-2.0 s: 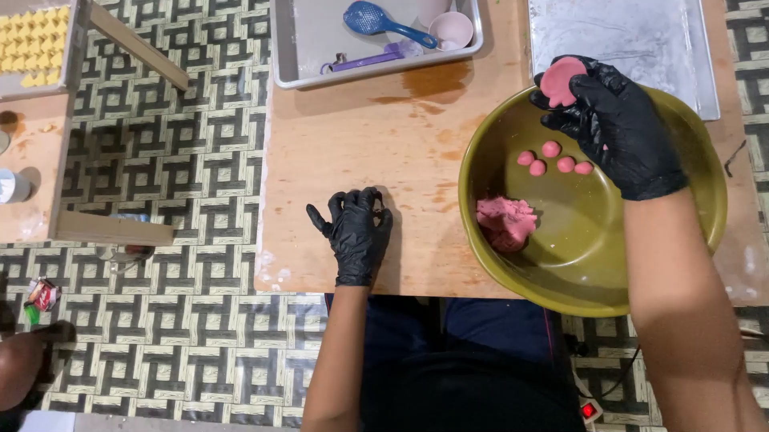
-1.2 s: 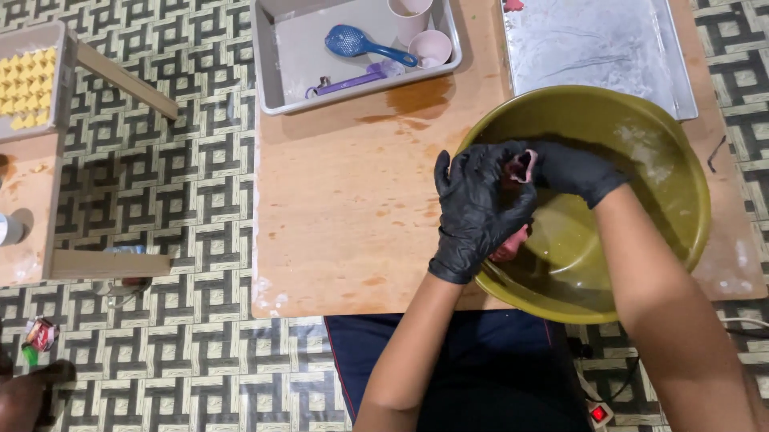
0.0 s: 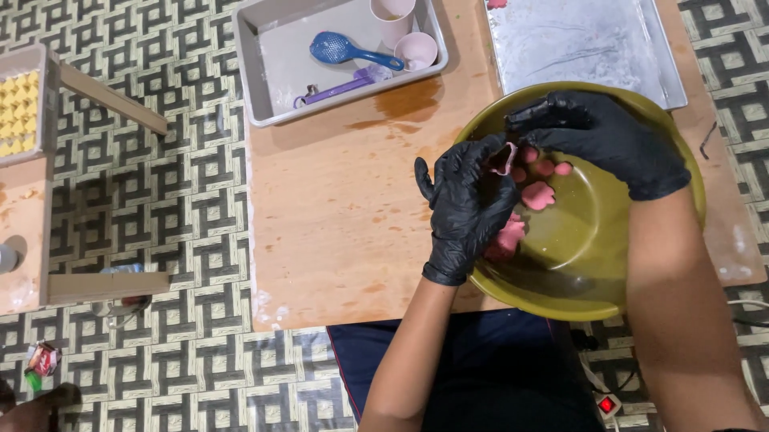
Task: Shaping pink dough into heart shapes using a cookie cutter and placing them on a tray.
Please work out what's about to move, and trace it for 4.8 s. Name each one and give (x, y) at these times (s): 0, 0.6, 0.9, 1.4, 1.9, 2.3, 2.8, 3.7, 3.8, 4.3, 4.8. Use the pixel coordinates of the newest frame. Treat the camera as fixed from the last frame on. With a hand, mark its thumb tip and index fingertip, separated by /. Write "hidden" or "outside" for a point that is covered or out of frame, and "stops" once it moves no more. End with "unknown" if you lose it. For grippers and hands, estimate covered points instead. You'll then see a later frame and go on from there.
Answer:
small metal cookie cutter: (503, 158) (489, 147) (490, 149) (492, 149) (487, 146) (495, 127) (480, 141) (476, 143) (476, 142) (482, 145) (483, 144)
left hand: (509, 181)/(499, 146) (488, 168)/(452, 133) (495, 171)/(450, 127) (494, 171)/(442, 126) (494, 168)/(442, 125) (496, 163)/(436, 123) (487, 157)/(435, 124) (481, 162)/(430, 126) (481, 162)/(431, 126) (496, 168)/(446, 120) (488, 165)/(444, 121)
right hand: (544, 132)/(528, 119) (502, 168)/(498, 126) (496, 175)/(496, 129) (496, 165)/(499, 128) (480, 160)/(485, 143) (496, 121)/(501, 109) (487, 144)/(491, 128) (493, 133)/(493, 143) (486, 149)/(490, 145) (490, 156)/(492, 137) (503, 140)/(510, 125)

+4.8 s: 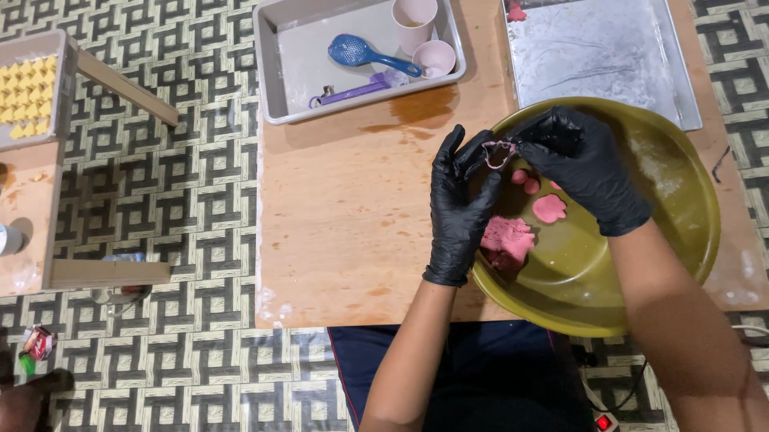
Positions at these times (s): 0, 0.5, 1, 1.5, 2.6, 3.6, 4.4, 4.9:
small metal cookie cutter: (499, 154) (490, 159) (499, 167) (497, 164) (476, 159) (495, 163) (492, 153) (506, 162)
left hand: (503, 174)/(462, 129) (495, 174)/(463, 133) (504, 181)/(481, 136) (509, 170)/(486, 135) (486, 160)/(464, 137) (494, 179)/(484, 145) (494, 159)/(482, 134) (501, 165)/(511, 149)
right hand: (519, 151)/(526, 136) (518, 155)/(513, 158) (513, 185)/(505, 168) (500, 186)/(513, 161) (514, 195)/(508, 181) (509, 163)/(497, 166) (546, 134)/(530, 123) (524, 158)/(502, 143)

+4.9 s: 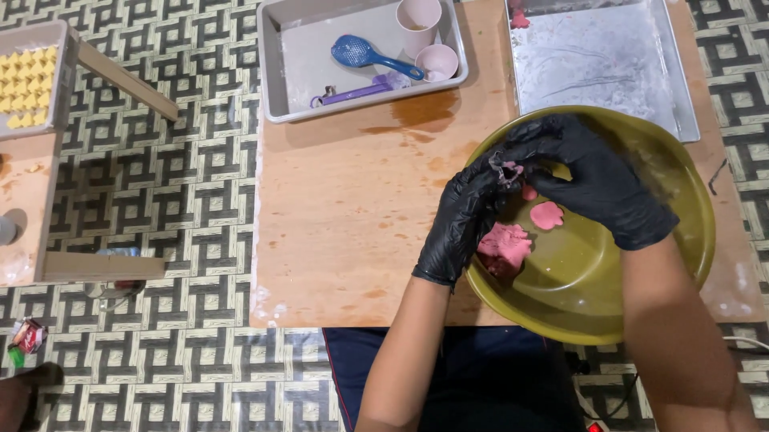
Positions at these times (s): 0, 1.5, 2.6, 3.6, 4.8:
small metal cookie cutter: (508, 172) (505, 162) (492, 165) stops
left hand: (503, 174)/(513, 159) (502, 172)/(515, 155) (485, 180)/(497, 152) (495, 176)/(491, 148) (485, 176)/(490, 145)
right hand: (526, 168)/(504, 152) (522, 187)/(519, 162) (560, 164)/(545, 156) (497, 194)/(501, 166) (516, 183)/(508, 172)

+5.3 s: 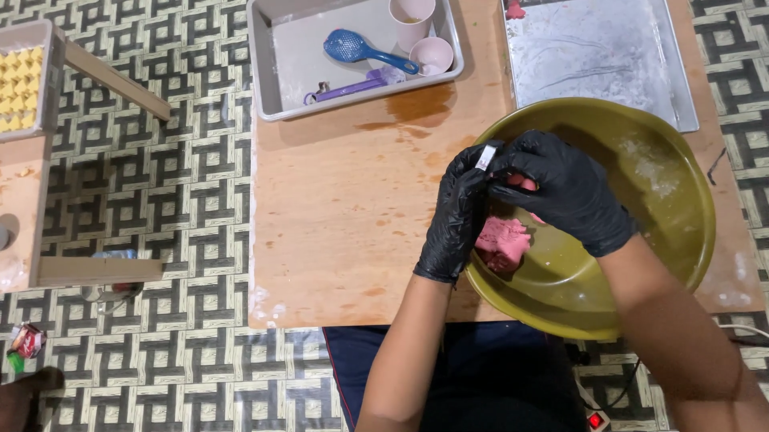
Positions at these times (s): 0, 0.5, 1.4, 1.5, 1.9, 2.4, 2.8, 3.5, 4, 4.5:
small metal cookie cutter: (487, 157) (489, 154) (475, 162) (475, 161) (485, 161) (501, 165) (508, 164) (503, 160) (500, 157) (495, 158)
flattened pink dough piece: (537, 217) (537, 217) (537, 217) (537, 217) (537, 217) (537, 217) (537, 217) (540, 215) (535, 191) (526, 150)
left hand: (489, 165)/(491, 143) (493, 162)/(495, 138) (470, 164)/(485, 137) (470, 165)/(487, 136) (480, 172)/(492, 139) (501, 177)/(501, 148) (511, 176)/(506, 143) (511, 171)/(498, 138) (502, 170)/(495, 137) (504, 160)/(504, 151)
right hand: (490, 186)/(496, 169) (490, 178)/(501, 161) (521, 189)/(515, 180) (517, 194)/(514, 181) (508, 173)/(508, 168) (517, 174)/(510, 169) (542, 172)/(539, 168) (538, 201)/(544, 190) (534, 198)/(558, 189) (543, 133)/(530, 158)

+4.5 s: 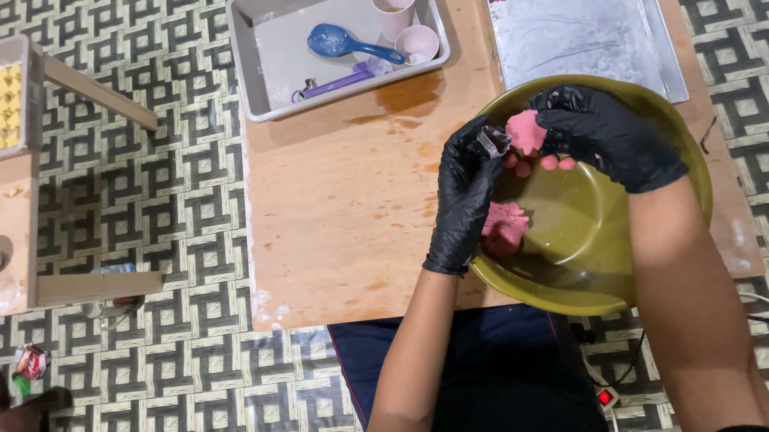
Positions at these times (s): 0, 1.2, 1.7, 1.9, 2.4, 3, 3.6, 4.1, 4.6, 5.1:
small metal cookie cutter: (493, 142) (518, 145) (520, 147) (515, 142) (511, 136) (510, 134) (507, 129) stops
flattened pink dough piece: (525, 131) (522, 141) (525, 143) (524, 139) (523, 132) (514, 131) (510, 125) stops
left hand: (502, 143)/(500, 134) (513, 152)/(521, 121) (515, 152)/(523, 126) (514, 155)/(501, 118) (518, 142)/(519, 121) (506, 142)/(499, 114) (501, 139)/(490, 113) stops
right hand: (539, 113)/(527, 140) (579, 119)/(554, 109) (571, 128)/(550, 108) (567, 118)/(544, 116) (518, 132)/(504, 130) (522, 130)/(509, 116) (549, 131)/(528, 102) (539, 147)/(530, 105) (548, 139)/(533, 105) (536, 140)/(523, 105)

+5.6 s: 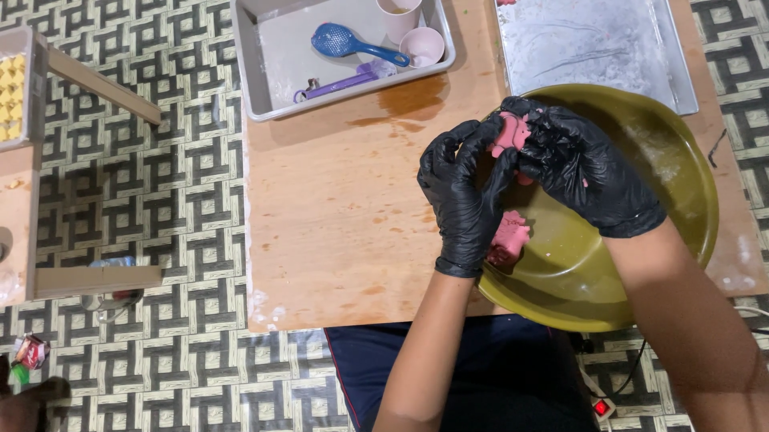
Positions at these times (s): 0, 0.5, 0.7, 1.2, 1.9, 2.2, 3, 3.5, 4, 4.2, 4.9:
flattened pink dough piece: (511, 132) (510, 132) (510, 132) (507, 132) (503, 129) (497, 130) (497, 133) (495, 130) (503, 135) (505, 134) (495, 132)
left hand: (505, 144)/(493, 122) (505, 144)/(493, 122) (505, 144)/(493, 123) (503, 142)/(489, 124) (517, 148)/(480, 119) (516, 148)/(482, 121) (513, 151)/(488, 123) (512, 147)/(486, 117) (513, 149)/(504, 127) (513, 152)/(506, 134) (506, 143)/(497, 124)
right hand: (531, 151)/(519, 113) (528, 151)/(520, 116) (532, 164)/(539, 115) (525, 154)/(514, 111) (517, 125)/(512, 104) (514, 127)/(510, 109) (501, 156)/(489, 136) (504, 176)/(500, 162) (529, 126)/(522, 118) (533, 121)/(525, 126) (544, 109)/(542, 106)

